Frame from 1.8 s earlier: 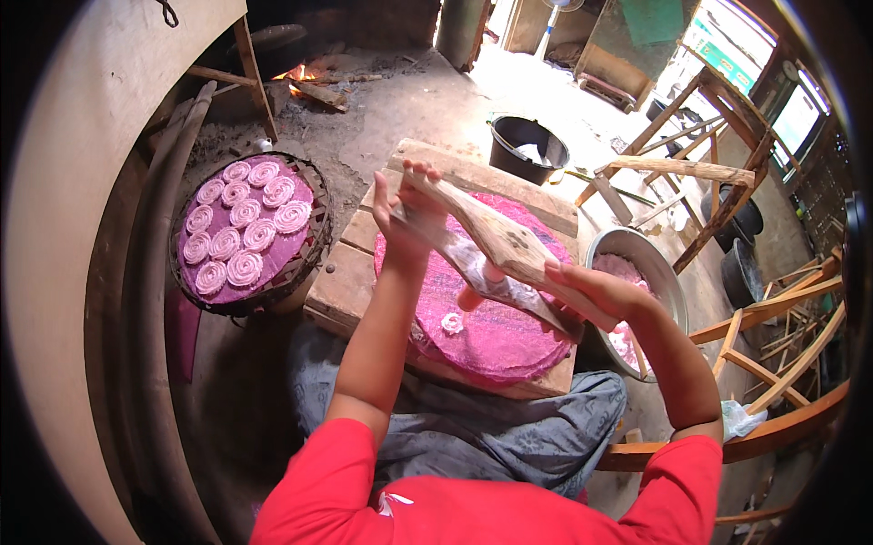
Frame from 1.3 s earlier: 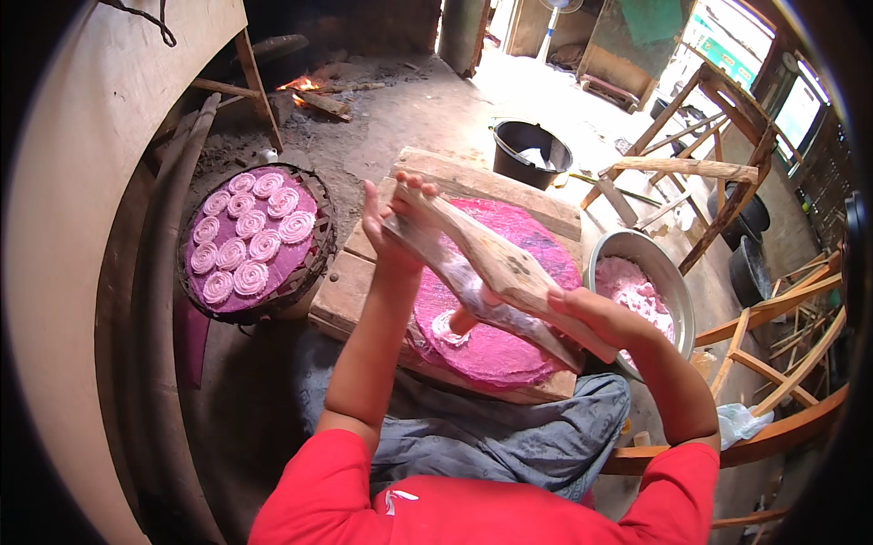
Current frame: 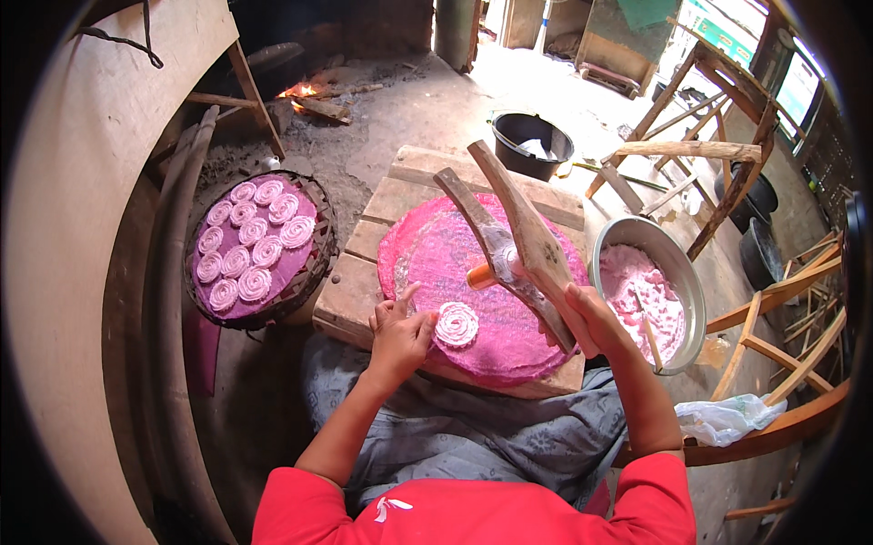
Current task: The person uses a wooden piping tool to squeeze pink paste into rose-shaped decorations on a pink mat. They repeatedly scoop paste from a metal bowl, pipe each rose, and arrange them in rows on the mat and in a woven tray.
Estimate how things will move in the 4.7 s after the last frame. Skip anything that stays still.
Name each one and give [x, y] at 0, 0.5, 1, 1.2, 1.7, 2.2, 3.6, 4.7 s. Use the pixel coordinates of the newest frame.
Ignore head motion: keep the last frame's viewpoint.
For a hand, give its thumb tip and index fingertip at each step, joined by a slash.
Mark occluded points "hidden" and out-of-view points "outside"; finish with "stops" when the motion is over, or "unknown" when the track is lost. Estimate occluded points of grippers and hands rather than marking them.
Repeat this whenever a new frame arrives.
wooden press handle with white plunger: [536, 245] [571, 281] [571, 275] [547, 286] [555, 283] [541, 282] [572, 293] [565, 286]
wooden press handle with orange barrel: [502, 263] [527, 312] [531, 308] [524, 309] [533, 309] [519, 305] [555, 315] [546, 305]
left hand: [435, 321]/[434, 316] [405, 168]/[490, 166] [438, 186]/[499, 176] [440, 209]/[477, 205] [432, 197]/[467, 197] [433, 188]/[462, 195] [485, 212]/[512, 219] [466, 193]/[493, 206]
right hand: [568, 284]/[545, 315] [610, 316]/[568, 343] [607, 294]/[567, 343] [580, 300]/[561, 343] [585, 295]/[581, 352] [583, 301]/[581, 352] [610, 310]/[599, 348] [605, 302]/[601, 346]

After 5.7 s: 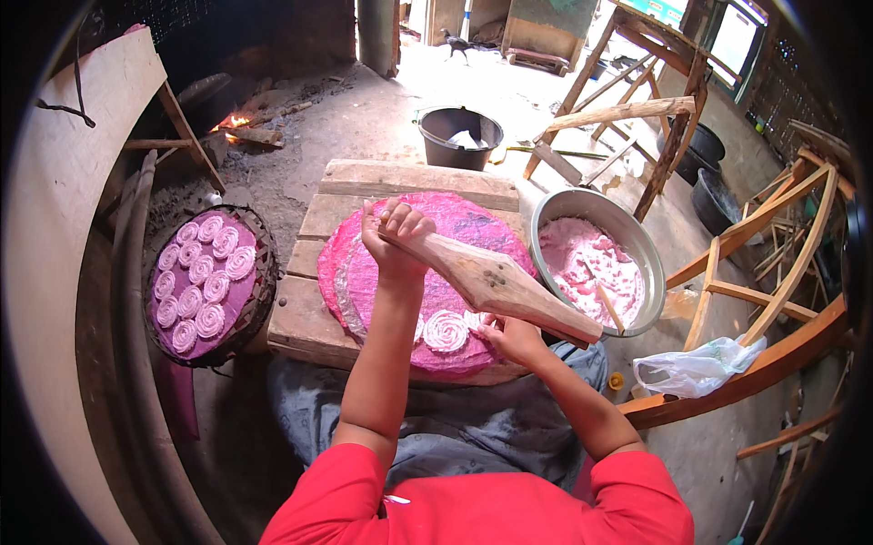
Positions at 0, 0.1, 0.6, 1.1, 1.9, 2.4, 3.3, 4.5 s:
wooden press handle with white plunger: [491, 281] [481, 279] [425, 403] [453, 381] [420, 206] [367, 237] [280, 254] [248, 289]
wooden press handle with orange barrel: [480, 308] [468, 334] [415, 434] [453, 399] [238, 205] [334, 187] [391, 239] [347, 254]
wooden spatula: [610, 307] [610, 307] [610, 307] [610, 307] [610, 307] [593, 287] [549, 237] [430, 268]
left hand: [369, 198]/[379, 219] [349, 184]/[363, 211] [449, 422]/[459, 405] [452, 394]/[451, 387] [268, 183]/[256, 167] [370, 202]/[346, 177] [402, 233]/[382, 214] [350, 232]/[334, 223]
right hand: [480, 327]/[488, 327] [485, 315]/[487, 307] [509, 408]/[501, 387] [433, 447]/[368, 400] [543, 232]/[547, 225] [613, 282]/[612, 282] [611, 264]/[596, 266] [503, 278]/[472, 258]

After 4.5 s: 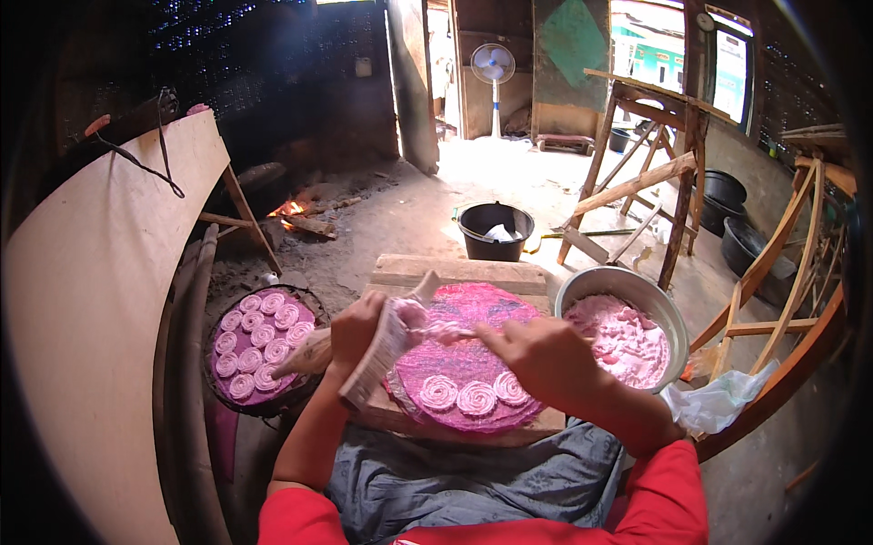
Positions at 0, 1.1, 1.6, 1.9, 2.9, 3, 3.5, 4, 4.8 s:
wooden press handle with white plunger: [311, 350] [328, 359] [490, 385] [517, 369] [600, 402] [645, 389] [690, 370] [698, 388] [614, 346]
wooden press handle with orange barrel: [393, 330] [296, 300] [346, 323] [412, 403] [530, 409] [571, 388] [620, 359] [619, 372] [552, 346]
wooden spatula: [450, 334] [607, 317] [605, 362] stops
low wooden plank table: [457, 345] [457, 345] [457, 345] [457, 345] [457, 345] [451, 348] [457, 353] [460, 351] [445, 386]
left hand: [396, 313]/[383, 305] [327, 303]/[320, 294] [392, 330]/[390, 318] [429, 408]/[426, 389] [340, 397]/[329, 387] [336, 408]/[320, 400] [332, 395]/[325, 399] [344, 406]/[340, 413] [349, 484]/[337, 490]
right hand: [509, 343]/[485, 328] [615, 339]/[620, 327] [525, 361]/[468, 382] [519, 390]/[514, 344] [608, 478]/[538, 432] [629, 473]/[565, 410] [674, 464]/[594, 385] [664, 473]/[599, 393] [615, 410]/[561, 374]

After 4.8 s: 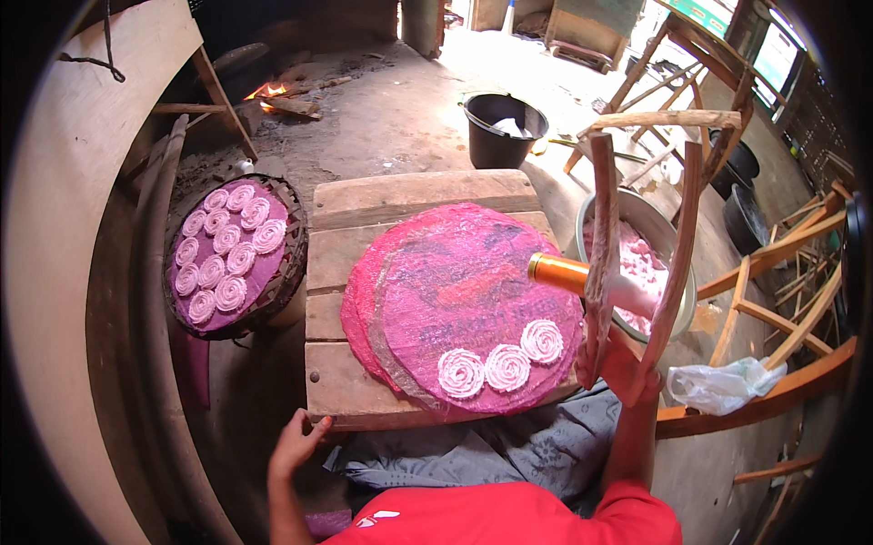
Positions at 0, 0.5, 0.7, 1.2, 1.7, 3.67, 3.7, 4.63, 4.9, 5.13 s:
wooden press handle with white plunger: [664, 300] [559, 299] [565, 265] [506, 241] [471, 265] [422, 266] [421, 264] [521, 266] [527, 267] [521, 277]
wooden press handle with orange barrel: [593, 281] [472, 358] [488, 321] [444, 297] [441, 303] [412, 305] [412, 304] [505, 302] [512, 300] [503, 308]
left hand: [332, 419]/[318, 424] [345, 156]/[477, 125] [387, 119]/[489, 105] [324, 165]/[397, 137] [359, 203]/[385, 192] [299, 211]/[304, 212] [295, 209]/[300, 210] [417, 192]/[435, 191] [412, 187]/[439, 184] [404, 188]/[432, 186]
right hand: [657, 378]/[592, 314] [614, 376]/[493, 399] [634, 311]/[506, 365] [574, 267]/[503, 337] [520, 281]/[487, 319] [433, 320]/[418, 337] [426, 329]/[420, 346] [565, 279]/[540, 303] [570, 278]/[556, 327] [579, 281]/[570, 328]

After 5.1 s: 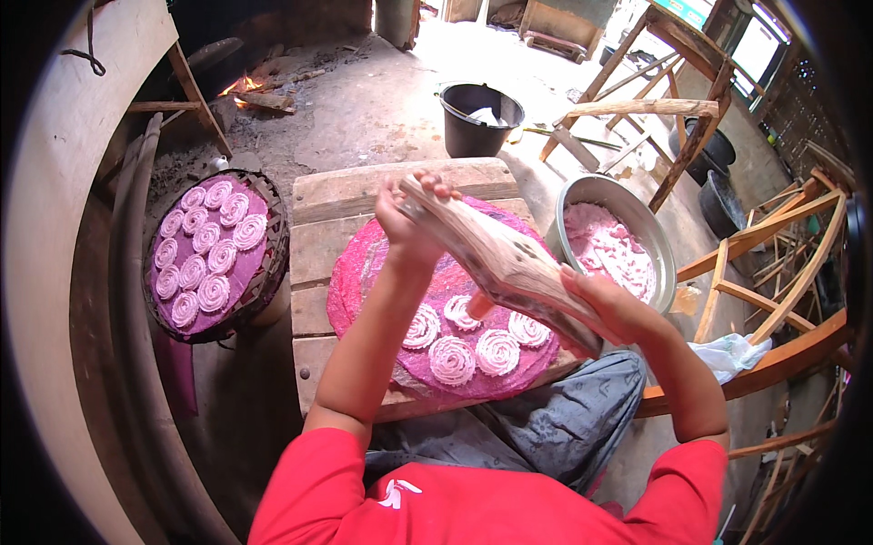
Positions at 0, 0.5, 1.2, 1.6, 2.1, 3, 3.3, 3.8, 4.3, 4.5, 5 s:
wooden press handle with white plunger: [507, 262] [485, 274] [489, 257] [531, 250] [541, 244] [575, 240] [579, 237] [592, 240] [596, 257] [515, 327] [510, 397]
wooden press handle with orange barrel: [491, 293] [470, 302] [476, 292] [516, 275] [529, 271] [554, 258] [556, 252] [570, 251] [569, 268] [495, 357] [497, 409]
left hand: [387, 177]/[415, 174] [373, 192]/[388, 198] [368, 163]/[380, 178] [430, 175]/[457, 179] [437, 165]/[458, 169] [481, 163]/[520, 189] [523, 220]/[527, 244] [484, 252]/[486, 263] [490, 284]/[478, 258] [528, 365]/[535, 326] [514, 421]/[523, 404]
right hand: [566, 263]/[558, 309] [540, 276]/[520, 317] [493, 305]/[481, 309] [569, 258]/[558, 296] [581, 249]/[586, 304] [617, 258]/[605, 300] [620, 258]/[599, 293] [630, 273]/[602, 297] [631, 298]/[604, 325] [578, 355]/[559, 372] [532, 393]/[509, 353]

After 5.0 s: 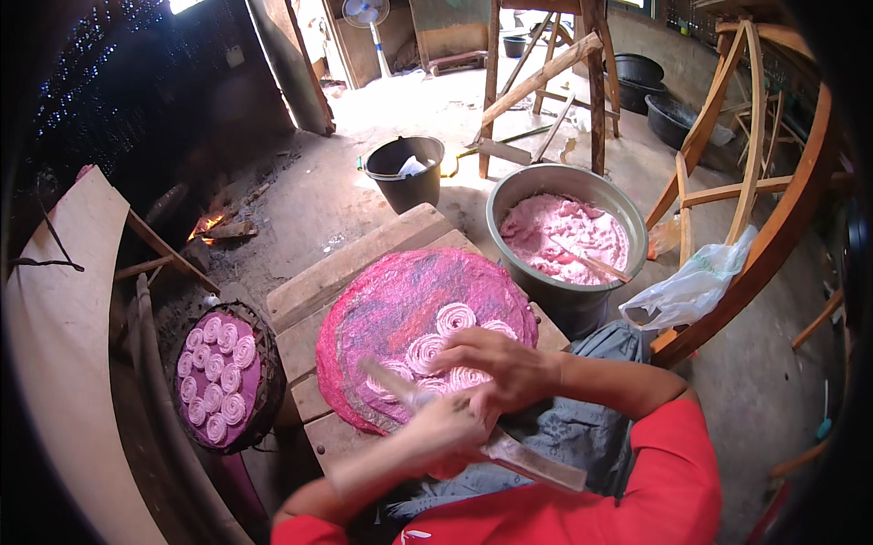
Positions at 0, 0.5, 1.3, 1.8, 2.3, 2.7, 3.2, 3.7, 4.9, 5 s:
wooden press handle with white plunger: [464, 416] [404, 372] [356, 285] [355, 291] [254, 288] [252, 327] [247, 366] [266, 330] [492, 304] [491, 284]
wooden press handle with orange barrel: [471, 429] [501, 213] [311, 239] [300, 269] [339, 257] [342, 300] [298, 266] [332, 248] [318, 312] [363, 346]
wooden spatula: [595, 262] [595, 262] [577, 255] [558, 258] [533, 229] [432, 260] [433, 263] [404, 236] [584, 287] [584, 287]
left hand: [491, 435]/[497, 417] [420, 382]/[416, 378] [350, 240]/[329, 228] [338, 261]/[317, 246] [348, 253]/[331, 244] [364, 292]/[335, 273] [316, 252]/[306, 251] [342, 235]/[309, 226] [347, 297]/[345, 293] [379, 335]/[374, 326]
right hand: [461, 408]/[432, 380] [475, 251]/[475, 228] [595, 264]/[596, 265] [573, 260]/[572, 261] [583, 241]/[577, 242] [502, 245]/[481, 239] [514, 264]/[483, 238] [475, 291]/[449, 253] [510, 297]/[471, 315] [490, 321]/[476, 279]

